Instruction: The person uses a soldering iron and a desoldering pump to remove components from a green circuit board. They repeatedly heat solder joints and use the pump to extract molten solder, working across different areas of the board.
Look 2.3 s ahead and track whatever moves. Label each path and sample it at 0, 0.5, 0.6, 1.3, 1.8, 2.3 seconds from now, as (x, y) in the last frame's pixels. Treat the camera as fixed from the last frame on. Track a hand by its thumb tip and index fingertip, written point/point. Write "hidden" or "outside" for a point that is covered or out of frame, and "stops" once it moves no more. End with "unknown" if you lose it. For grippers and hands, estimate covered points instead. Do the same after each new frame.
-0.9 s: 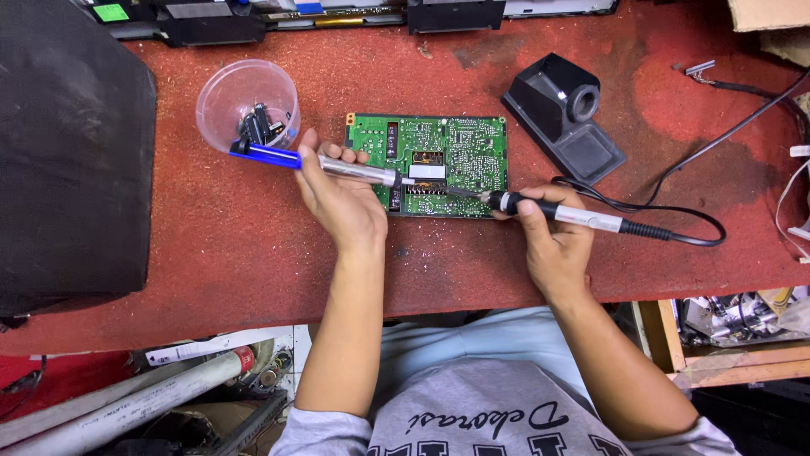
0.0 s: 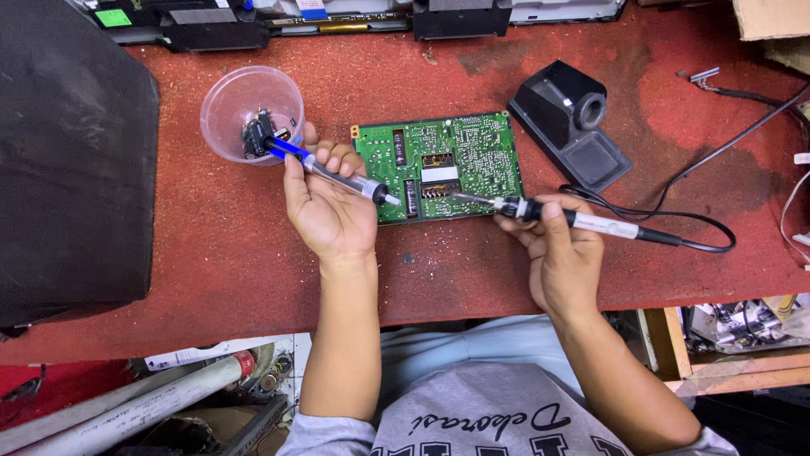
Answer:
blue and silver desoldering pump: (327, 171) (320, 168) (315, 168) (343, 166) stops
soldering iron: (567, 218) (567, 214) (563, 210) (547, 220) stops
left hand: (292, 157)/(309, 128) (274, 161)/(302, 125) (270, 165)/(306, 138) (335, 156)/(360, 150) stops
right hand: (551, 202)/(542, 198) (548, 199)/(546, 193) (534, 196)/(535, 192) (511, 209)/(516, 200) stops

